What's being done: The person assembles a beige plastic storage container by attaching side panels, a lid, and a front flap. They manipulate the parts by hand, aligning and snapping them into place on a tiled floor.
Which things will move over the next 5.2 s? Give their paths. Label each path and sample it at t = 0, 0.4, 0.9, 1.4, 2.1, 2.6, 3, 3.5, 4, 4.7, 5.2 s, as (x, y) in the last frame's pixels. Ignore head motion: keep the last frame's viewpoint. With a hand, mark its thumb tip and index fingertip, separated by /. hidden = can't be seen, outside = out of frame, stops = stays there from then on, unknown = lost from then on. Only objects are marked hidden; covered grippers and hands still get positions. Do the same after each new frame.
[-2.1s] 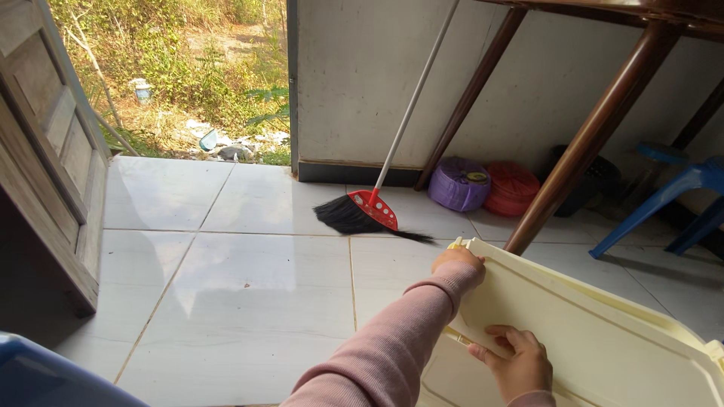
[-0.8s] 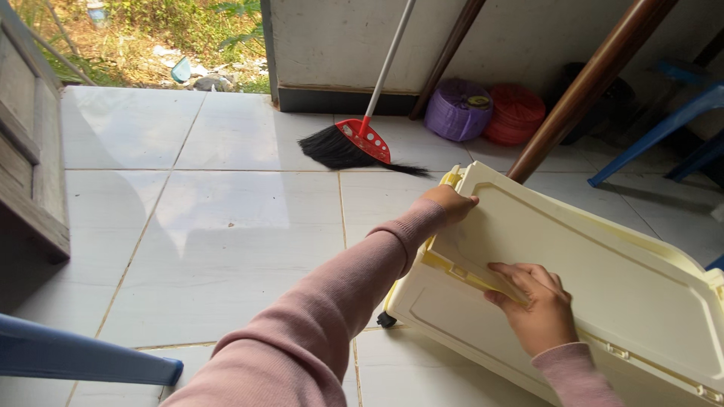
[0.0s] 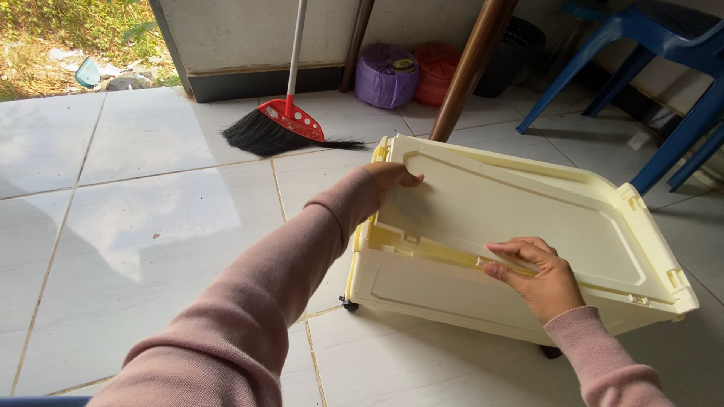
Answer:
flat beige panel with clips: (515, 215) (518, 213) (506, 216) (506, 211) (531, 176) outside outside outside outside outside hidden
left hand: (423, 176)/(422, 181) (410, 156)/(400, 175) (390, 153)/(382, 163) (381, 153)/(379, 169) (382, 116)/(396, 121) (656, 253)/(655, 228) outside outside outside outside (699, 346)/(709, 334)
right hand: (485, 272)/(487, 250) (492, 273)/(502, 243) (651, 267)/(665, 261) (652, 307)/(663, 255) outside outside unknown

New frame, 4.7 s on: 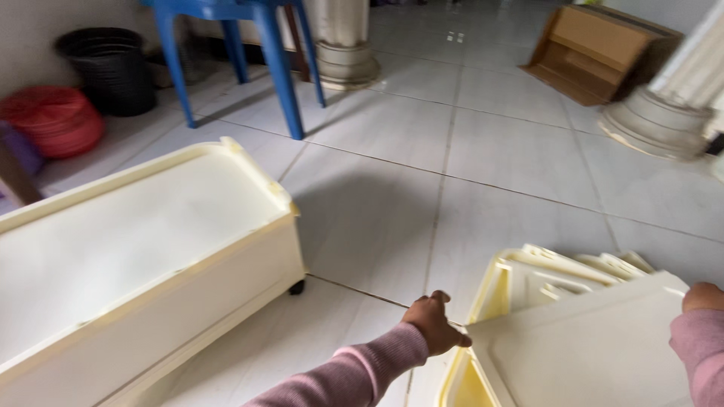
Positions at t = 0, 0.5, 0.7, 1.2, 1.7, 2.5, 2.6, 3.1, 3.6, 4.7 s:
beige wheeled storage container: (141, 277) (141, 277) (141, 277) (164, 244) (215, 230) (304, 191) (308, 185) (304, 178) (314, 197) (304, 193)
ribbed sliding door with brown handle: hidden hidden hidden hidden hidden (150, 286) (150, 286) (150, 286) (150, 286) (193, 294)
left hand: (470, 345)/(441, 299) (251, 240)/(254, 227) (43, 215)/(26, 201) outside (50, 286)/(61, 270) (190, 329)/(201, 275) (200, 324)/(207, 279) (186, 297)/(198, 281) (176, 238)/(168, 200) (176, 272)/(182, 235)
right hand: (677, 290)/(691, 290) (349, 212)/(344, 197) (167, 267)/(156, 240) (117, 303)/(108, 287) (289, 201)/(284, 188) (330, 231)/(321, 224) (336, 219)/(323, 211) (273, 227)/(294, 209) (274, 248)/(291, 240) (331, 249)/(327, 241)

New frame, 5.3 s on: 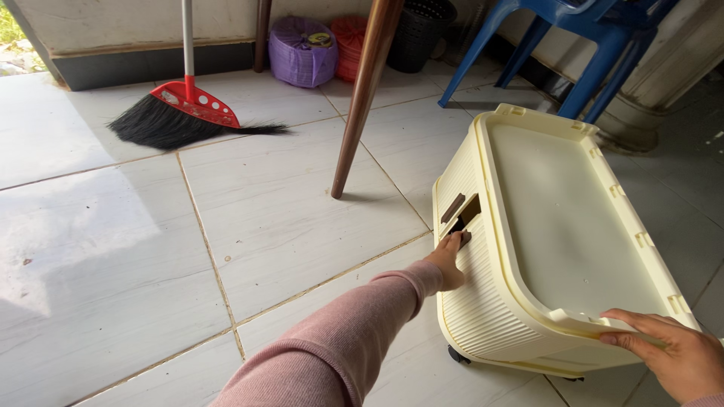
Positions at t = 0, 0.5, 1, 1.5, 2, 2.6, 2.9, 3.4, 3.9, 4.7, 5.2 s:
beige wheeled storage container: (554, 243) (549, 234) (540, 225) (528, 221) (532, 221) (537, 216) (542, 221) (548, 231) (564, 240) (559, 237) (561, 236)
ribbed sliding door with brown handle: (481, 305) (490, 303) (493, 305) (491, 299) (502, 307) (509, 301) (506, 301) (476, 276) (471, 267) (468, 264) (457, 265)
left hand: (456, 277)/(459, 228) (493, 326)/(452, 245) (506, 321)/(445, 255) (512, 302)/(436, 261) (501, 302)/(441, 265) (511, 332)/(463, 268) (490, 330)/(457, 261) (437, 243)/(435, 202) (452, 181)/(440, 182) (452, 175)/(438, 193) (447, 168)/(432, 184)
right hand: (615, 336)/(609, 321) (604, 319)/(603, 304) (579, 302)/(588, 285) (555, 281)/(569, 268) (564, 285)/(575, 274) (580, 285)/(590, 284) (585, 286)/(593, 289) (541, 273)/(554, 258) (575, 323)/(569, 311) (563, 315)/(559, 299) (543, 309)/(538, 286)

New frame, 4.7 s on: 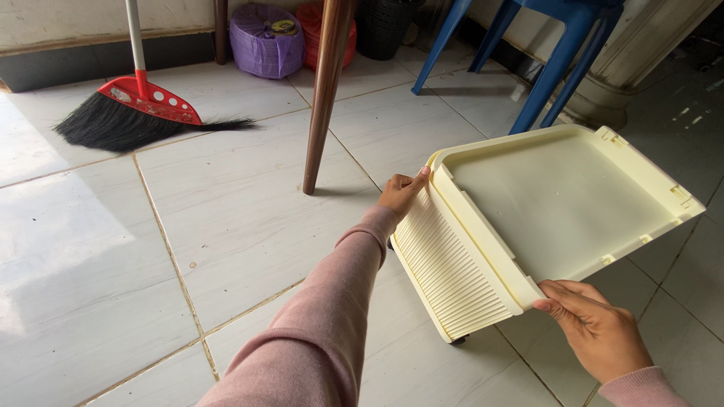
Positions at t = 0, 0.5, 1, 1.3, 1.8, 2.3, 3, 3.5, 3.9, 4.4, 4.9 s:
beige wheeled storage container: (537, 226) (539, 225) (529, 229) (525, 228) (531, 230) (545, 241) (541, 245) (506, 252) (492, 256) (472, 259) (485, 250)
ribbed sliding door with brown handle: (447, 260) (437, 262) (423, 256) (423, 259) (422, 259) (428, 265) (438, 286) (436, 319) (426, 321) (407, 330) (408, 311)
left hand: (427, 168)/(415, 187) (421, 161)/(409, 178) (415, 168)/(404, 175) (413, 170)/(401, 181) (411, 170)/(401, 182) (411, 173)/(397, 186) (421, 197)/(397, 204) (398, 230)/(369, 236) (384, 229)/(354, 232) (360, 235)/(335, 235) (366, 211)/(344, 215)
right hand: (544, 306)/(540, 290) (524, 302)/(519, 278) (487, 301)/(494, 275) (443, 311)/(487, 276) (466, 315)/(473, 320) (461, 324)/(461, 347) (483, 345)/(482, 359) (515, 367)/(515, 383) (501, 370)/(502, 381) (487, 371)/(485, 374) (470, 363)/(477, 366)

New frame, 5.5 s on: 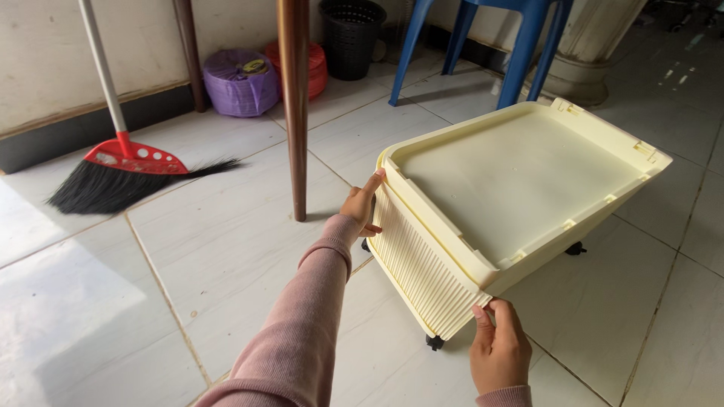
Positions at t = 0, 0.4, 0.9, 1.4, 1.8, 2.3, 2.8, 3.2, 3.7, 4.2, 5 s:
beige wheeled storage container: (509, 209) (511, 210) (513, 208) (519, 209) (514, 218) (515, 218) (513, 215) (514, 217) (513, 219) (517, 212) (525, 218)
ribbed sliding door with brown handle: (421, 266) (429, 264) (445, 285) (460, 307) (463, 323) (486, 340) (490, 337) (470, 339) (449, 329) (452, 329) (467, 366)
left hand: (382, 170)/(367, 193) (386, 167)/(369, 186) (386, 168)/(381, 203) (427, 215)/(392, 225) (421, 213)/(405, 230) (489, 315)/(519, 272) (457, 286)/(503, 265) (435, 297)/(445, 253) (420, 256)/(445, 247) (446, 310)/(448, 255) (407, 277)/(439, 249)
right hand: (477, 305)/(484, 309) (469, 304)/(479, 295) (501, 316)/(508, 314) (497, 311)/(513, 298) (536, 324)/(533, 298) (509, 330)/(525, 328) (526, 328)/(538, 327) (507, 331)/(522, 329) (462, 316)/(473, 309) (474, 316)/(486, 311) (443, 326)/(467, 321)

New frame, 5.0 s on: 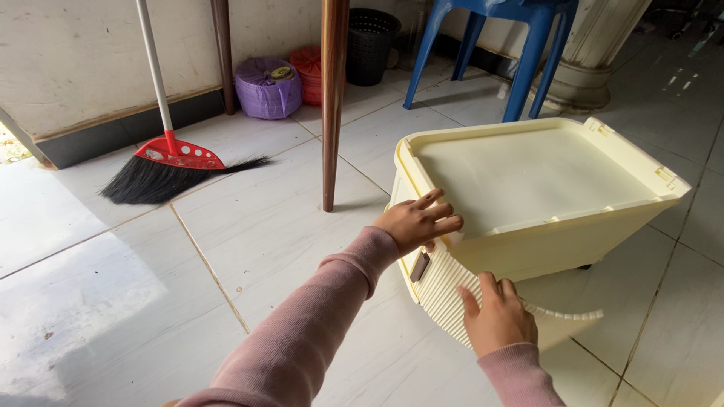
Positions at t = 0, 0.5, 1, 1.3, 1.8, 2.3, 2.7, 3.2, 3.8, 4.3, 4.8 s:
beige wheeled storage container: (532, 203) (530, 203) (527, 200) (521, 200) (480, 199) (480, 199) (480, 199) (480, 199) (508, 204) (501, 253) (510, 269)
ribbed sliding door with brown handle: (486, 311) (483, 315) (507, 305) (505, 303) outside outside outside outside outside hidden hidden
left hand: (429, 249)/(458, 223) (433, 264)/(457, 226) (457, 271)/(460, 219) (450, 278)/(455, 218) (583, 264)/(531, 200) outside outside outside (536, 247)/(515, 229) (559, 340)/(536, 332) (449, 225)/(427, 210)
right hand: (463, 288)/(483, 285) (477, 302)/(484, 297) (516, 295)/(527, 288) (515, 293)/(531, 294) outside outside outside outside (694, 329)/(696, 298) (555, 293)/(584, 275) (561, 300)/(597, 258)

